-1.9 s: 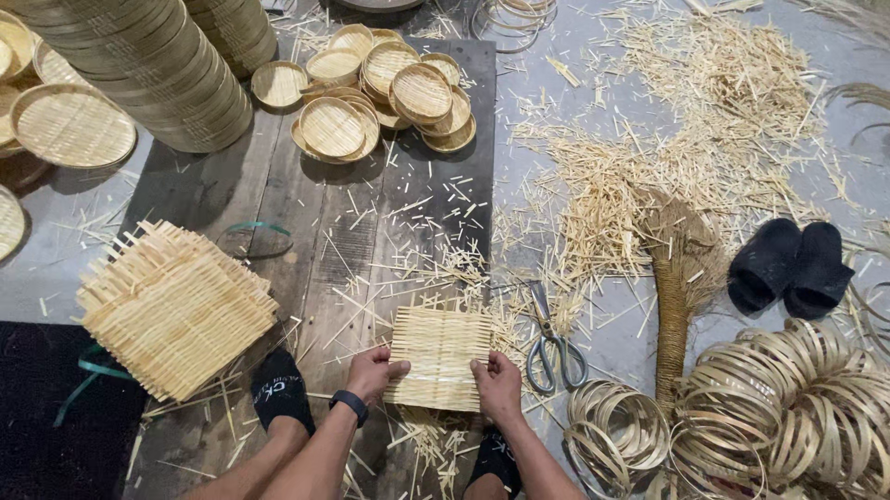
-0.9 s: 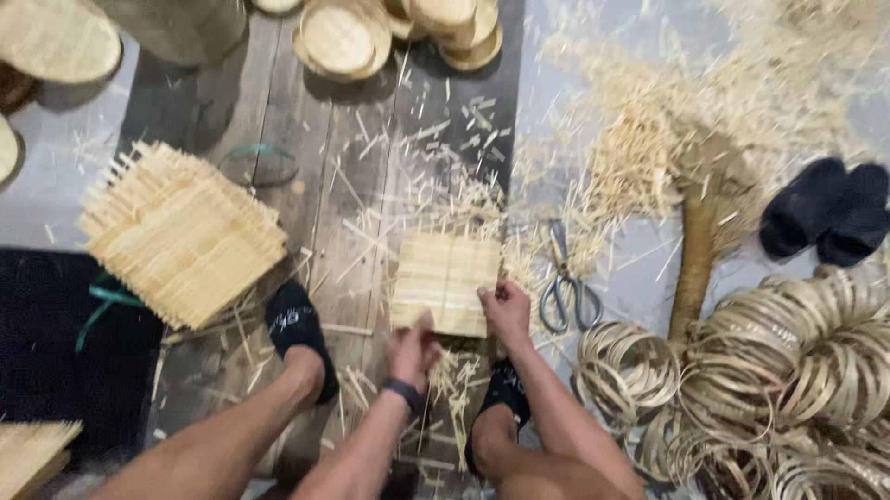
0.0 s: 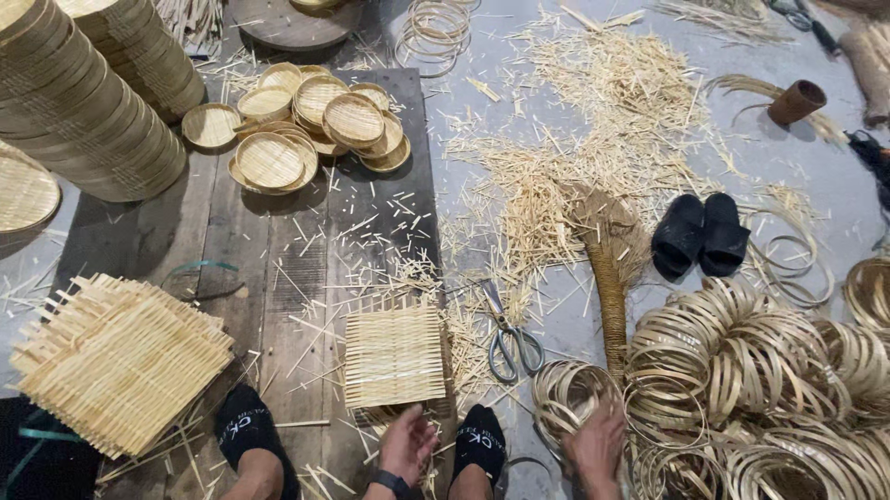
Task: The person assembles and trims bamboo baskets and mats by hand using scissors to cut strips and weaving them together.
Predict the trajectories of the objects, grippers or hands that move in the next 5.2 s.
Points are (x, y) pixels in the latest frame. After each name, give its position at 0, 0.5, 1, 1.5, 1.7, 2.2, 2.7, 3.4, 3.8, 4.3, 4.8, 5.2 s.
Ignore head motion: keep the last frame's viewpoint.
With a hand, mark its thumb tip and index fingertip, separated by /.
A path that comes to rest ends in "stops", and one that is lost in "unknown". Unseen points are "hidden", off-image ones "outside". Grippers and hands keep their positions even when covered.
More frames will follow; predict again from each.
thin bamboo ring: hidden hidden (518, 398) (472, 405) (481, 414) (465, 431) (455, 455) (445, 348) (425, 328) (412, 380) (404, 364) (401, 362)
left hand: (415, 409)/(419, 414) (464, 412)/(463, 409) (496, 371)/(504, 381) (461, 362)/(466, 376) (463, 375)/(472, 386) (444, 374)/(447, 382) (431, 347)/(440, 396) (413, 303)/(412, 311) (383, 288)/(374, 308) (375, 355)/(369, 351) (374, 365)/(367, 361) (371, 357)/(365, 352)
right hand: (561, 429)/(600, 391) (635, 359)/(620, 370) (515, 399)/(523, 383) (546, 391)/(566, 364) (500, 376)/(495, 364) (463, 387)/(464, 373) (442, 405)/(442, 393) (485, 306)/(478, 327) (470, 291)/(473, 326) (441, 354)/(443, 351) (436, 356)/(440, 350) (431, 352)/(435, 347)

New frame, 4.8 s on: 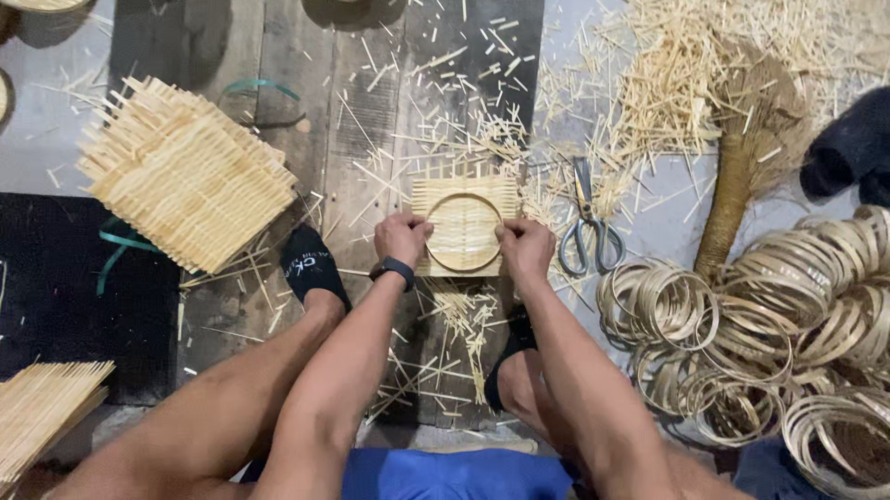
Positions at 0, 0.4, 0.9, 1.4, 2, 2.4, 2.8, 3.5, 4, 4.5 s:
small woven bamboo mat: (464, 225) (464, 225) (464, 225) (464, 225) (474, 241) (467, 227) (471, 227) (471, 241) (458, 250) (492, 246)
thin bamboo ring: (463, 232) (460, 228) (464, 237) (461, 243) (471, 239) (466, 231) (462, 232) (461, 245) (447, 250) (468, 226)
left hand: (429, 227)/(422, 221) (426, 216)/(421, 210) (431, 226)/(422, 219) (425, 233)/(417, 228) (475, 202)/(476, 197) (471, 194)/(471, 191) (466, 192)/(464, 192) (460, 200)/(455, 203) (432, 215)/(429, 215) (468, 217)/(471, 204)
right hand: (502, 230)/(507, 224) (496, 224)/(501, 219) (500, 234)/(506, 233) (496, 239)/(501, 237) (458, 270)/(453, 287) (456, 261)/(449, 279) (461, 257)/(458, 271) (480, 207)/(488, 213) (451, 201)/(463, 207) (665, 229)/(678, 227)

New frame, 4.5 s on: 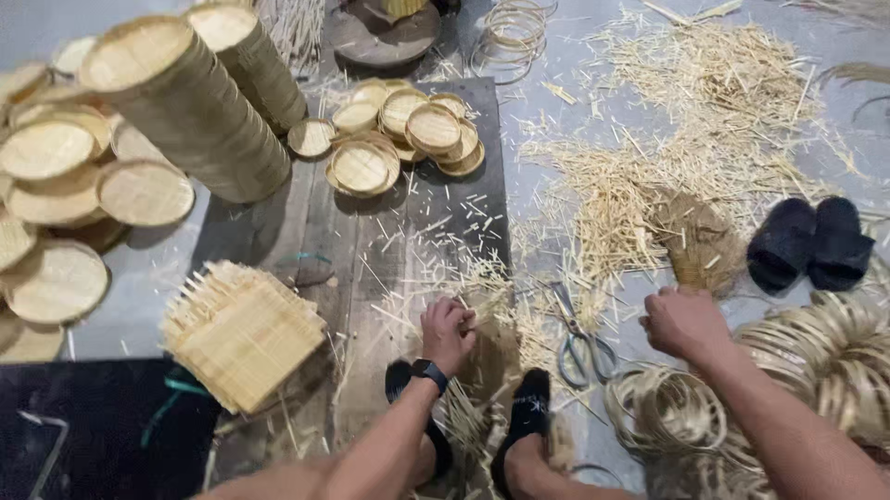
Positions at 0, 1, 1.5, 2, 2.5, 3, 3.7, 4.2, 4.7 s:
small woven bamboo mat: (466, 340) (466, 356) (467, 360) (471, 369) (475, 376) (477, 384) stops
thin bamboo ring: (466, 342) (463, 358) (464, 359) (469, 368) (475, 376) (476, 384) stops
large metal scissors: (576, 335) (570, 376) (552, 403) (535, 396) (526, 382) (530, 383) (519, 383) (522, 388) (528, 390)
gray stone weight: hidden (466, 358) (468, 359) (478, 369) (483, 379) (481, 386) (477, 390) (476, 385) (473, 392)
left hand: (465, 334)/(466, 323) (490, 373)/(478, 338) (482, 384)/(456, 341) (488, 385)/(469, 349) (482, 402)/(486, 359) (476, 404)/(489, 367) (481, 417)/(492, 377) (467, 407)/(473, 364) (490, 418)/(484, 379)
right hand: (632, 327)/(646, 325) (570, 417)/(562, 400) (551, 430)/(572, 428) (538, 415)/(556, 403) (542, 402)/(560, 385) (549, 396)/(561, 382) (533, 400)/(552, 382) (540, 407)/(555, 391) (542, 401)/(555, 387)

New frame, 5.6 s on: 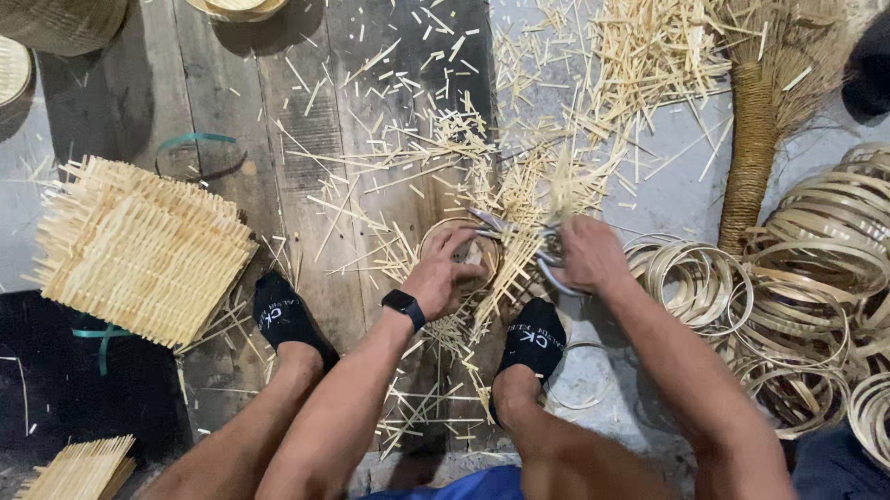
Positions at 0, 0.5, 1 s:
large metal scissors: (530, 237) (609, 207) (601, 201)
gray stone weight: (467, 256) (456, 251) (448, 253)
left hand: (469, 292)/(485, 278) (470, 275)/(468, 233) (468, 276)/(459, 233)
right hand: (544, 261)/(562, 235) (607, 248)/(624, 242) (619, 208)/(636, 208)

